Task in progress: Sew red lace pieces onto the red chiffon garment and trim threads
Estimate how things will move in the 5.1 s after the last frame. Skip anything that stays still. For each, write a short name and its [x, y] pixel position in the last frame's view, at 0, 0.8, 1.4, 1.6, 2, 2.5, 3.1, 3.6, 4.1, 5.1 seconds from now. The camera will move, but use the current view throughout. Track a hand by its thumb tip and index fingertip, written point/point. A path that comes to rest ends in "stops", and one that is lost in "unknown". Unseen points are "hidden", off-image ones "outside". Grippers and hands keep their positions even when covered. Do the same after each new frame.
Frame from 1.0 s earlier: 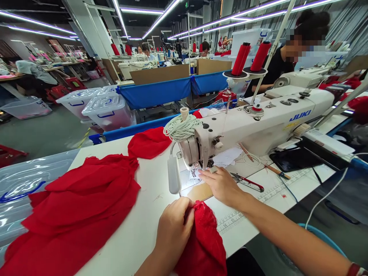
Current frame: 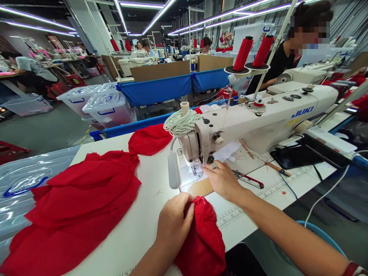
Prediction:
red lace and chiffon garment piece: [202, 238] [201, 242] [208, 249] [208, 250] [206, 249] [207, 246] [209, 223] [209, 214] [207, 213] [211, 209]
left hand: [190, 204]/[194, 208] [192, 202]/[196, 203] [203, 212]/[196, 214] [203, 214]/[197, 213] [204, 210]/[201, 212] [203, 208]/[200, 215] [193, 180]/[195, 184] unknown
right hand: [210, 174]/[200, 170] [205, 184]/[198, 183] [210, 214]/[209, 208] [209, 215]/[210, 210] [206, 213]/[205, 209] [204, 214]/[207, 214] [203, 180]/[200, 182] [205, 176]/[202, 181] [204, 176]/[200, 180] [201, 173]/[201, 180]

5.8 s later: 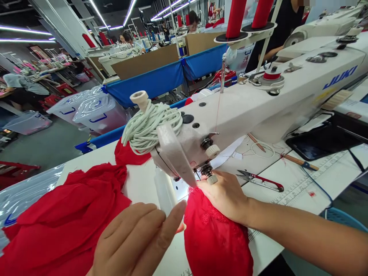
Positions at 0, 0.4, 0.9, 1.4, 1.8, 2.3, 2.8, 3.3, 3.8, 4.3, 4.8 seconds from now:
left hand: [162, 239]/[183, 207] [166, 232]/[179, 224] [206, 221]/[195, 194] [207, 219]/[196, 194] [209, 221]/[198, 194] [209, 221]/[196, 196] [205, 218]/[197, 194] [204, 216]/[196, 192] [203, 213]/[196, 194] [201, 212]/[195, 191] [201, 212]/[195, 192]
right hand: [205, 185]/[204, 193] [202, 185]/[206, 194] [203, 183]/[205, 190] [204, 184]/[205, 191] [203, 182]/[204, 190] [205, 181]/[207, 191] [204, 182]/[208, 193] [204, 181]/[206, 191] [202, 181]/[199, 184] [201, 181]/[202, 187] [204, 180]/[205, 188]

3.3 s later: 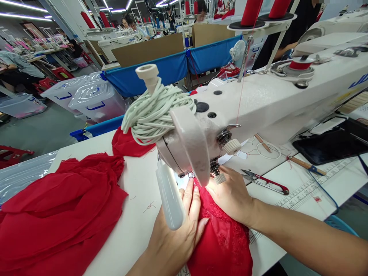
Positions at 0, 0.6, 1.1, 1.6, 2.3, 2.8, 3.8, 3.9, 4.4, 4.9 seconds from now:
red lace and chiffon garment piece: [221, 237] [221, 239] [221, 238] [221, 239] [221, 241] [221, 240] [220, 239] [220, 239] [221, 236] [189, 202]
left hand: [205, 215]/[198, 190] [204, 212]/[197, 191] [201, 210]/[196, 188] [201, 210]/[196, 189] [201, 209]/[196, 186] [200, 208]/[196, 186] [202, 212]/[198, 189] [202, 211]/[197, 187] [230, 243]/[201, 191] [185, 196]/[190, 200]
right hand: [206, 179]/[208, 189] [204, 178]/[201, 181] [203, 178]/[204, 185] [206, 178]/[207, 186] [208, 176]/[211, 188] [207, 173]/[203, 179] [204, 178]/[207, 185] [205, 176]/[207, 184] [203, 179]/[199, 177] [209, 184]/[205, 176]

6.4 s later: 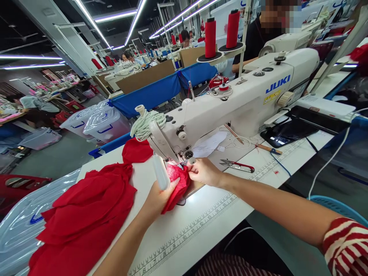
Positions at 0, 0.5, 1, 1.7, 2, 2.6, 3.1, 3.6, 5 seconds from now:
red lace and chiffon garment piece: [177, 183] [198, 195] [191, 195] [191, 195] [191, 197] [192, 194] [192, 194] [191, 194] [183, 190]
left hand: [181, 182]/[179, 188] [197, 211]/[200, 193] [184, 175]/[176, 182] [189, 172]/[176, 181] [188, 172]/[176, 184] [185, 175]/[179, 184] [179, 179]/[181, 174] [179, 180]/[185, 180] unknown

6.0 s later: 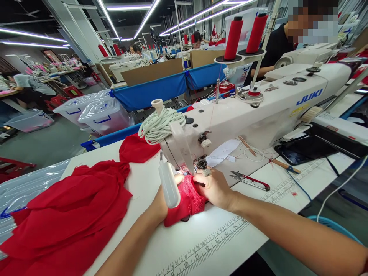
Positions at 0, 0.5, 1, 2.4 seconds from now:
red lace and chiffon garment piece: [187, 199] [185, 196] [193, 206] [194, 207]
right hand: [195, 181]/[196, 188] [195, 182]/[195, 185] [198, 180]/[200, 184] [202, 185]/[192, 185]

